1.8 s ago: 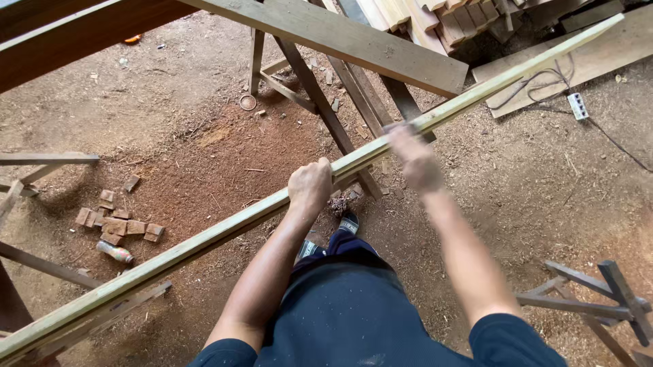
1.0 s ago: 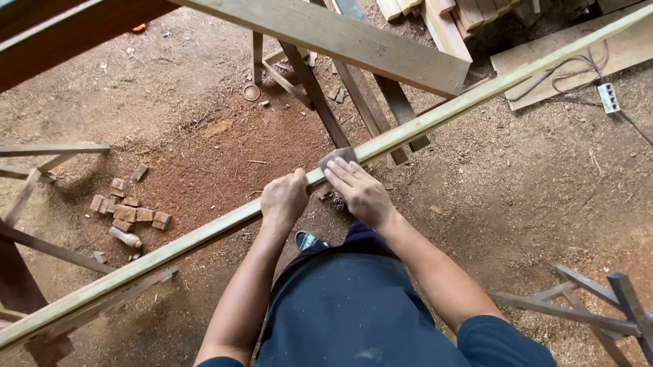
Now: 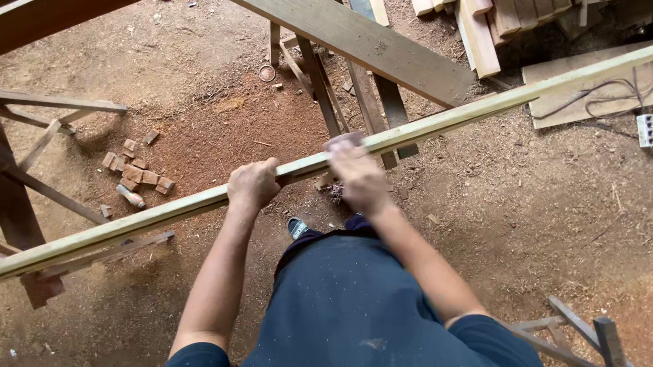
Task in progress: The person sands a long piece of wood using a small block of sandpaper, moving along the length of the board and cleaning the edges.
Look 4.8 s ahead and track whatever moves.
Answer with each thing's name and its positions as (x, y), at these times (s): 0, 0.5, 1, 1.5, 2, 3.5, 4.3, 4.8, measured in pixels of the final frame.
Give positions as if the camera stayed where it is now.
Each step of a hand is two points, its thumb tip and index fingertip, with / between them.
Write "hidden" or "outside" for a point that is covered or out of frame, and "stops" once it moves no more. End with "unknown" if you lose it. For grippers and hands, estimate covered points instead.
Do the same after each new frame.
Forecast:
small sandpaper block: (345, 144) (425, 98) (379, 124) (381, 125) (392, 146) (354, 160) (393, 154) (340, 171)
left hand: (281, 174)/(271, 178) (294, 173)/(274, 175) (336, 158)/(316, 164) (340, 151)/(319, 159) (333, 181)/(326, 165) (332, 171)/(324, 172) (332, 174)/(323, 179) (325, 174)/(320, 178)
right hand: (350, 155)/(339, 146) (429, 103)/(408, 89) (386, 127)/(375, 115) (387, 128)/(380, 117) (386, 154)/(379, 143) (355, 170)/(349, 163) (382, 162)/(369, 158) (347, 179)/(339, 173)

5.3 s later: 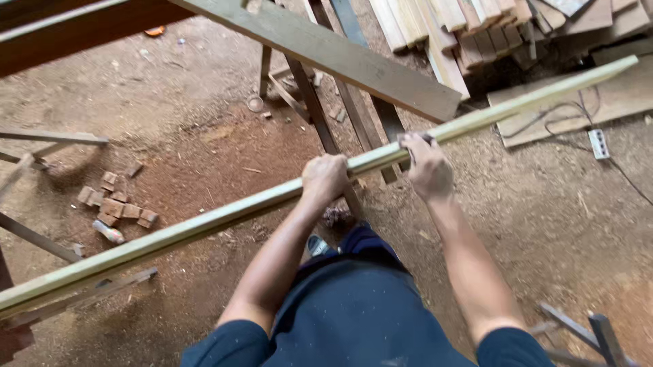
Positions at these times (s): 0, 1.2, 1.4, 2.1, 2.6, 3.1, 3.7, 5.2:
small sandpaper block: (414, 141) (457, 126) (420, 125) (503, 95) (494, 93) (482, 106) (536, 79) (510, 96)
left hand: (344, 170)/(337, 170) (336, 173)/(323, 175) (353, 176)/(331, 154) (438, 129)/(426, 122) (435, 123)/(429, 127) (426, 126)/(420, 132) (429, 128)/(416, 134) (355, 145)/(353, 157)
right hand: (391, 146)/(388, 148) (454, 129)/(448, 124) (417, 132)/(409, 126) (491, 105)/(483, 97) (492, 99)/(482, 94) (501, 104)/(491, 99) (530, 84)/(513, 96) (504, 99)/(490, 87)

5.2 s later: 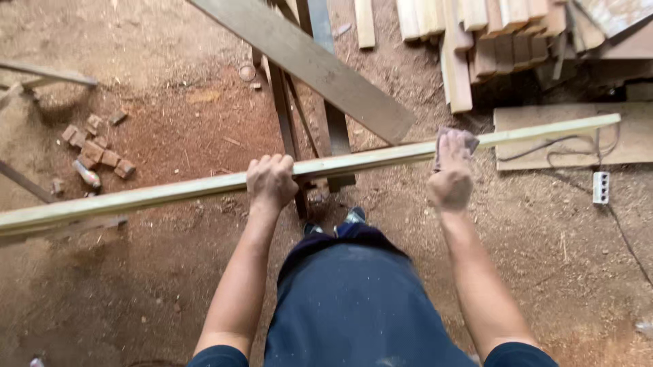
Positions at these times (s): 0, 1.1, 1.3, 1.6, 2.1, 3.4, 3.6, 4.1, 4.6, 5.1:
small sandpaper block: (455, 144) (446, 148) (328, 157) (444, 140) (403, 135) (522, 128) (613, 116) (601, 124) (551, 123) (588, 132)
left hand: (290, 157)/(286, 169) (289, 168)/(277, 174) (293, 166)/(273, 174) (290, 164)/(268, 171) (272, 155)/(272, 169) (279, 185)/(259, 182) (277, 185)/(258, 183) (276, 184)/(256, 184) (348, 183)/(323, 141) (455, 152)/(441, 151)
right hand: (447, 145)/(437, 128) (433, 147)/(426, 141) (328, 167)/(323, 152) (424, 150)/(414, 141) (399, 144)/(389, 137) (512, 135)/(506, 121) (589, 123)/(594, 105) (589, 128)/(585, 111) (542, 131)/(530, 117) (560, 141)/(549, 132)

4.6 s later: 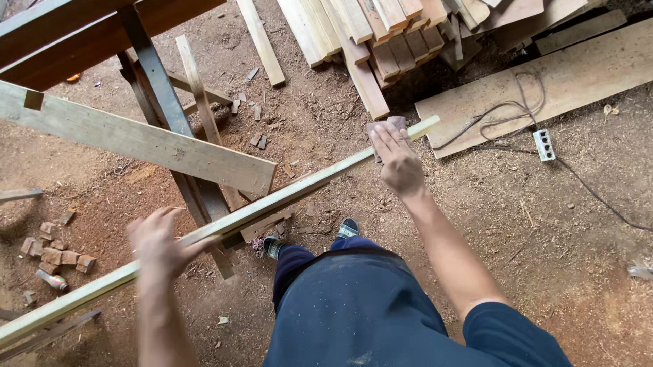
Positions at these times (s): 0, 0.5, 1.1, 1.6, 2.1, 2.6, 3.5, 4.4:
small sandpaper block: (388, 133) (424, 132) (413, 125) (386, 139) (396, 135) (421, 125) (347, 158) (344, 164)
left hand: (222, 242)/(189, 208) (320, 180)/(307, 184) (321, 180)/(307, 182) (321, 178)/(306, 182) (324, 181)/(310, 185) (325, 182)/(309, 184) (326, 178)/(311, 181) (328, 176)/(318, 179)
right hand: (382, 143)/(369, 131) (402, 148)/(393, 141) (398, 146)/(408, 123) (397, 145)/(385, 140) (398, 136)/(404, 126) (408, 141)/(404, 127) (360, 157)/(362, 147) (352, 175)/(347, 154)

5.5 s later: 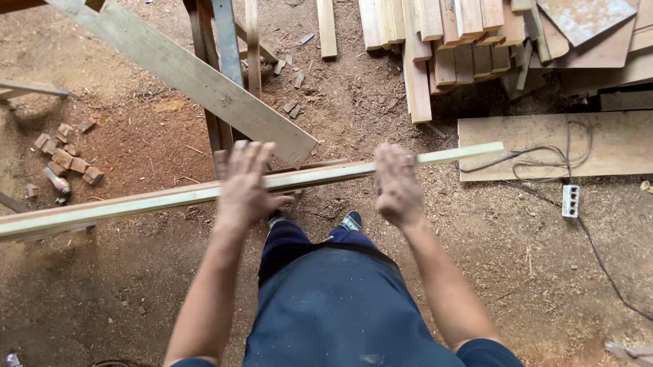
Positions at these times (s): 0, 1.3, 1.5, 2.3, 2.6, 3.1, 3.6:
small sandpaper block: (394, 159) (323, 180) (211, 188) (262, 179) (213, 188) (223, 187) (196, 194)
left hand: (290, 207)/(269, 145) (195, 196)/(187, 187) (196, 201)/(190, 203) (195, 189)/(196, 197) (197, 198)/(196, 196) (147, 210)/(143, 211) (145, 211)/(140, 203)
right hand: (389, 177)/(383, 160) (309, 182)/(308, 163) (217, 203)/(203, 182) (259, 188)/(250, 176) (217, 200)/(200, 185) (220, 204)/(206, 182) (180, 208)/(185, 198)

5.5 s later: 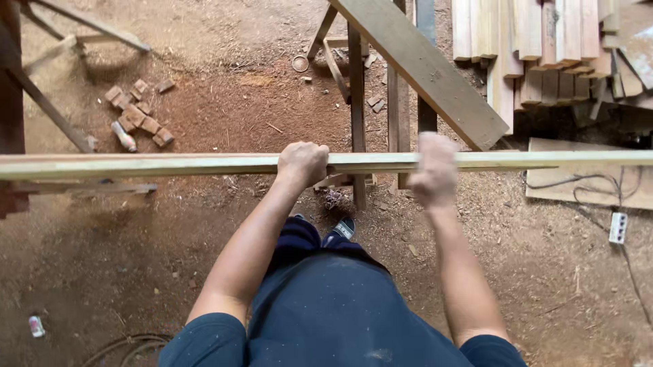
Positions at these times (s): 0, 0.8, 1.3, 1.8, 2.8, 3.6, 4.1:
small sandpaper block: (437, 146) (387, 150) (361, 151) (310, 158) (249, 166) (339, 160) (234, 151)
left hand: (327, 161)/(319, 164) (231, 182)/(215, 134) (211, 156)/(202, 169) (217, 162)/(206, 171) (205, 157)/(204, 169) (203, 169)/(204, 156) (94, 164)/(98, 167)
right hand: (423, 155)/(417, 157) (376, 151)/(374, 146) (344, 161)/(342, 132) (302, 170)/(300, 145) (250, 181)/(240, 158) (326, 166)/(321, 142) (228, 162)/(217, 148)

